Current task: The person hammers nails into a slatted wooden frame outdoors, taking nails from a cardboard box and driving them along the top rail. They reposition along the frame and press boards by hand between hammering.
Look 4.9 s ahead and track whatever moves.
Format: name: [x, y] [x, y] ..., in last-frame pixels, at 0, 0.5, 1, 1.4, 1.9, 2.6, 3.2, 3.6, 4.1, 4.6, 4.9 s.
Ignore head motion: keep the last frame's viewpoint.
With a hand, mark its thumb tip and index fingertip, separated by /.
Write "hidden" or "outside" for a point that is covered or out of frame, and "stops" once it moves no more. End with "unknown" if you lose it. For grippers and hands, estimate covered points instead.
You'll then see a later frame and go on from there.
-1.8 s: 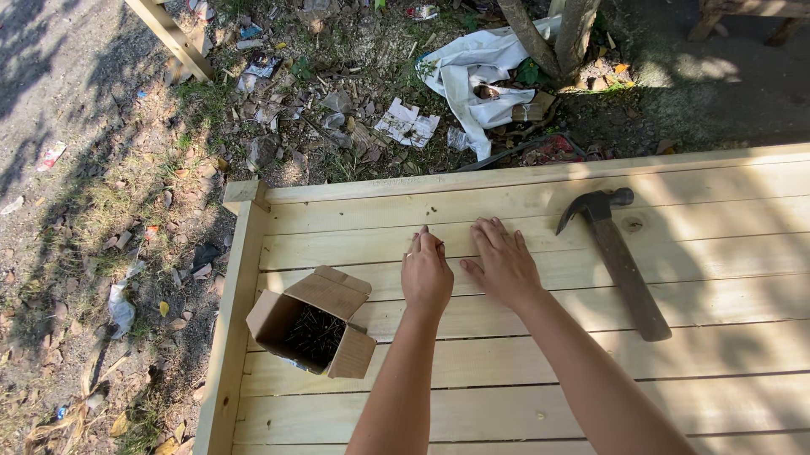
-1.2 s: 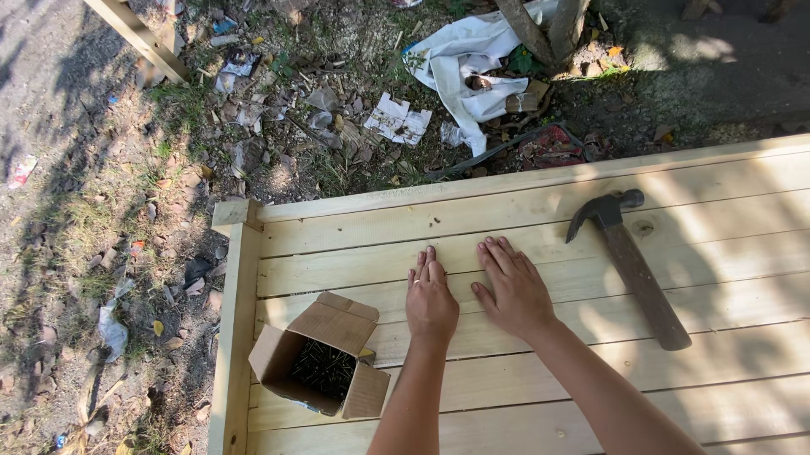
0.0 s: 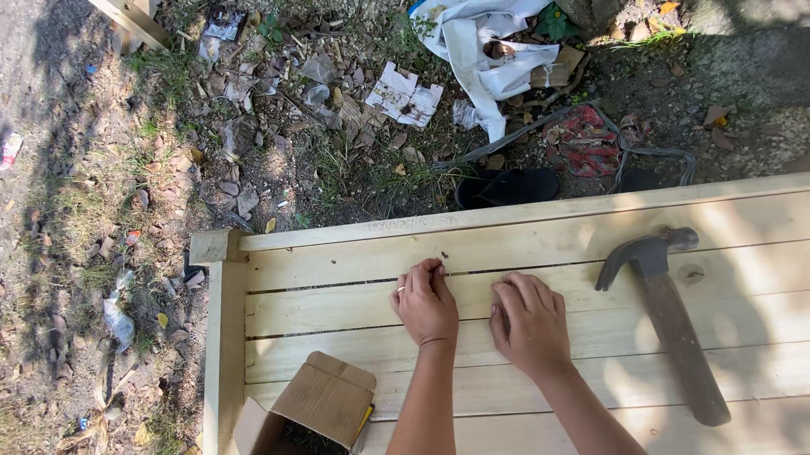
claw hammer with wooden handle: [671, 318] [671, 318] [671, 318] [671, 318] [671, 318] [671, 318] [671, 318] [678, 311] [520, 285] [507, 284] [613, 378]
small metal nail: [440, 265] [445, 265] [449, 255] [467, 278] [462, 264] [455, 245] [456, 243] [460, 246] stops
left hand: [438, 262]/[438, 262] [445, 264]/[443, 266] [464, 266]/[460, 266] [469, 279]/[467, 276] [439, 250]/[434, 252] [453, 243]/[451, 246] [456, 242]/[450, 244] [460, 246]/[455, 250] [463, 245]/[459, 247] stops
right hand: [496, 306]/[495, 285] [497, 307]/[497, 270] [501, 307]/[505, 261] [497, 305]/[499, 261] [495, 300]/[496, 259] [494, 303]/[495, 262] [491, 303]/[493, 261] [648, 301]/[701, 281] [508, 294]/[529, 304] [499, 288]/[518, 300] [590, 381]/[628, 379]

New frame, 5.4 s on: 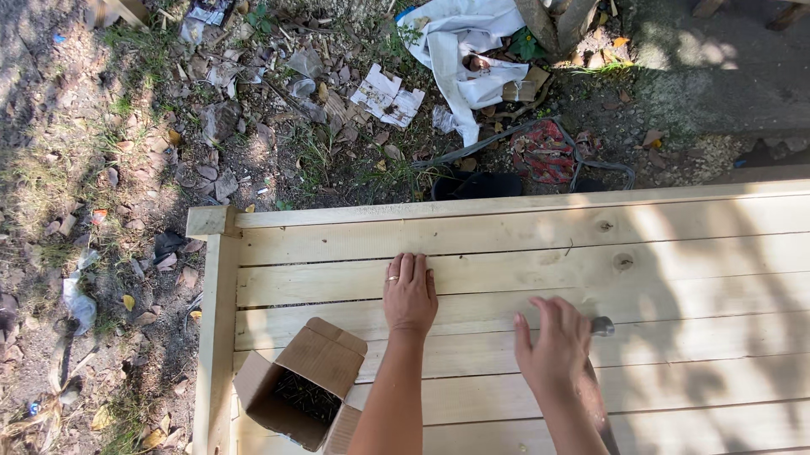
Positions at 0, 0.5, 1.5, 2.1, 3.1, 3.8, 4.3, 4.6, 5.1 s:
claw hammer with wooden handle: [587, 385] [587, 385] [587, 385] [587, 385] [587, 385] [587, 385] [587, 385] [587, 385] [642, 346]
tapered wooden wedge: hidden hidden hidden hidden hidden [737, 328] [570, 228] [571, 221] [571, 244]
left hand: [429, 273]/[421, 256] [425, 277]/[419, 260] [430, 277]/[418, 259] [431, 276]/[422, 261] outside [616, 314]/[611, 294] [522, 234]/[523, 214] [549, 235]/[528, 208] [546, 249]/[531, 229]
right hand: [518, 319]/[533, 301] [478, 278]/[485, 257] [465, 256]/[460, 202] [468, 254]/[456, 197] outside [622, 296]/[667, 251] [524, 224]/[559, 188] [588, 303]/[634, 271] [635, 352]/[624, 367]

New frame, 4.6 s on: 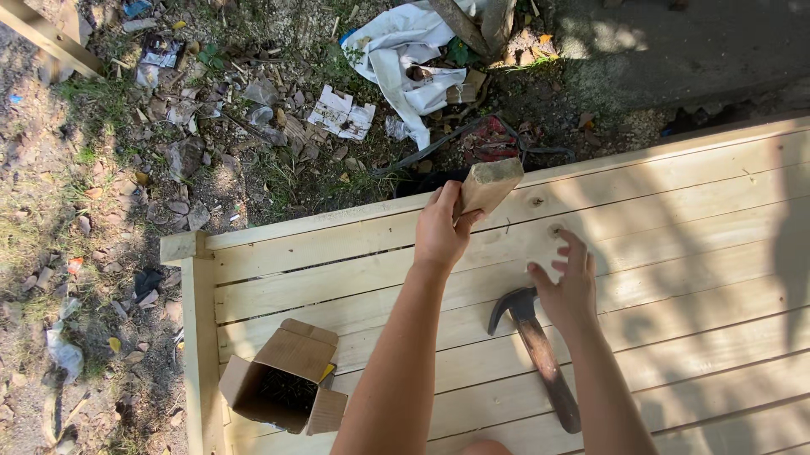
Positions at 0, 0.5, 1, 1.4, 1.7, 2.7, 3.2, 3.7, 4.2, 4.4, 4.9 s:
claw hammer with wooden handle: [539, 351] [571, 294] [551, 282] [548, 276] [538, 286] [483, 318] [452, 294] [453, 296] [460, 302] [457, 302] [448, 296]
tapered wooden wedge: [483, 192] [489, 214] [477, 214] [477, 219] [476, 221] [452, 202] stops
left hand: [483, 211]/[462, 191] [483, 225]/[467, 209] [480, 225]/[465, 210] [476, 228]/[461, 213] [473, 231]/[459, 220] [375, 242]/[374, 214] [390, 251]/[364, 199] [396, 250]/[365, 199] [396, 244]/[369, 202] [395, 258]/[369, 195] [390, 254]/[374, 197]
right hand: [530, 268]/[564, 233] [564, 298]/[561, 315] [543, 269]/[546, 281] [541, 265]/[540, 289] [534, 271]/[535, 288] [466, 317]/[473, 316] [434, 284]/[452, 294] [436, 293]/[448, 291] [443, 300]/[454, 300] [441, 300]/[452, 296] [433, 294]/[444, 297]

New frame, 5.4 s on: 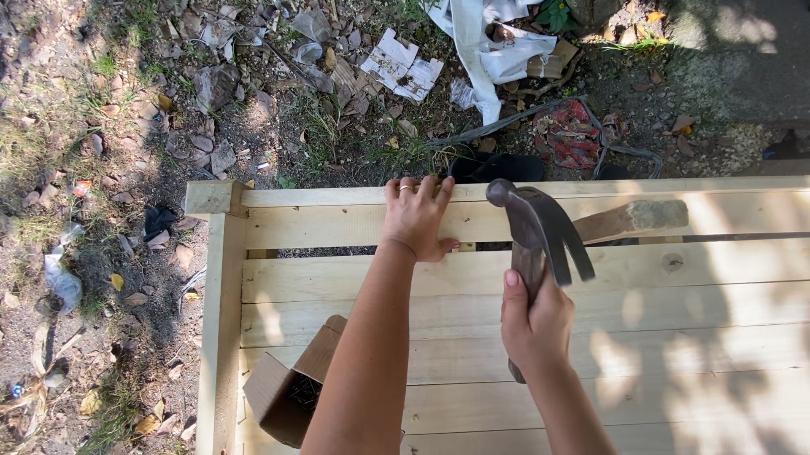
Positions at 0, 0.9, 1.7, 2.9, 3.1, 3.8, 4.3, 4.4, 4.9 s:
claw hammer with wooden handle: [529, 268] [501, 254] [494, 267] [443, 345] [428, 362] [443, 363] [640, 360] [660, 367] [674, 324]
small metal nail: hidden hidden hidden hidden hidden hidden [578, 361] [608, 364] [601, 243]
left hand: [450, 247]/[446, 178] [453, 248]/[445, 173] [419, 217]/[441, 175] [337, 351]/[339, 349] [345, 340]/[348, 341] [373, 365]/[364, 357] [566, 350]/[551, 356] [602, 354]/[588, 360] [598, 246]/[593, 243]
right hand: [508, 269]/[514, 251] [481, 256]/[494, 270] [481, 260]/[498, 265] [415, 346]/[421, 343] [401, 360]/[410, 361] [410, 371]/[424, 363] [597, 359]/[616, 338] [622, 363]/[636, 343] [660, 308]/[654, 324]

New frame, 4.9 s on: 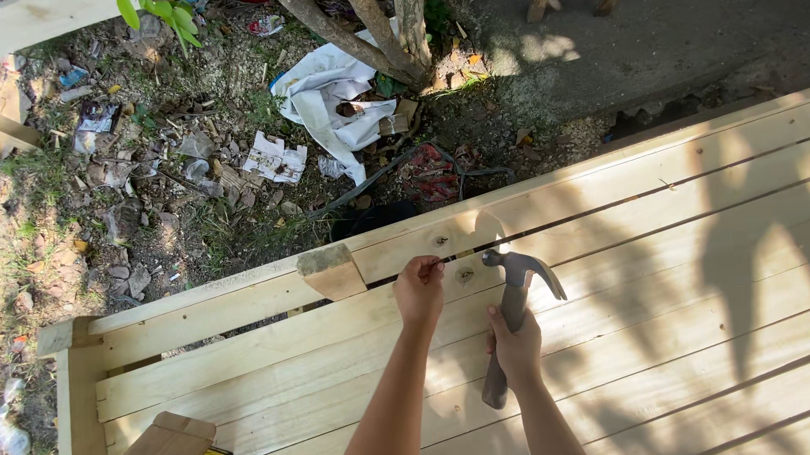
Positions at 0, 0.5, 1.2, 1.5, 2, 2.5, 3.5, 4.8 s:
claw hammer with wooden handle: [510, 316] [511, 322] [512, 323] [513, 323] [512, 307] [506, 285] [513, 262] [496, 264]
small metal nail: [444, 260] [454, 240] [459, 239] [460, 237] [465, 237] [465, 238] [467, 233] hidden
left hand: [441, 264]/[439, 262] [453, 239]/[448, 240] [457, 234]/[452, 236] [457, 233]/[453, 236] [460, 238]/[458, 241] [462, 237]/[460, 239] [449, 272]/[438, 246] [450, 269]/[439, 243]
right hand: [492, 305]/[497, 321] [489, 318]/[496, 328] [492, 317]/[499, 327] [493, 316]/[500, 326] [500, 297]/[504, 312] [493, 279]/[505, 292] [506, 262]/[513, 279] [487, 260]/[505, 268]

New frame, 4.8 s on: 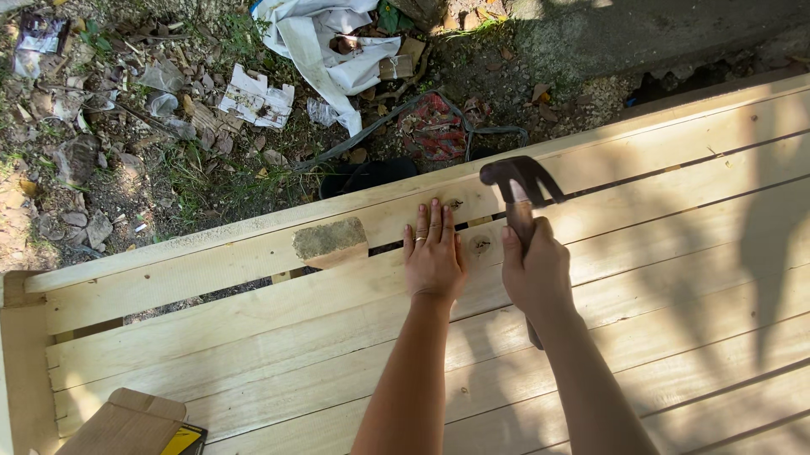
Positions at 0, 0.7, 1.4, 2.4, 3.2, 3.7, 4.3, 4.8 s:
claw hammer with wooden handle: [523, 236] [518, 268] [540, 291] [540, 291] [540, 291] [540, 291] [540, 291] [555, 284]
tapered wooden wedge: [332, 244] [332, 244] [332, 244] [396, 196] [467, 231] stops
left hand: [456, 237]/[445, 208] [458, 233]/[444, 203] [460, 233]/[452, 207] [432, 224]/[385, 193] [324, 331]/[298, 296] [327, 328]/[298, 292] [323, 331]/[294, 296] [325, 331]/[296, 298]
right hand: [504, 230]/[521, 240] [505, 272]/[528, 269] [438, 321]/[475, 294] [449, 315]/[479, 289] [453, 309]/[486, 280] [470, 301]/[488, 284] [461, 314]/[481, 294] [547, 307]/[589, 301]

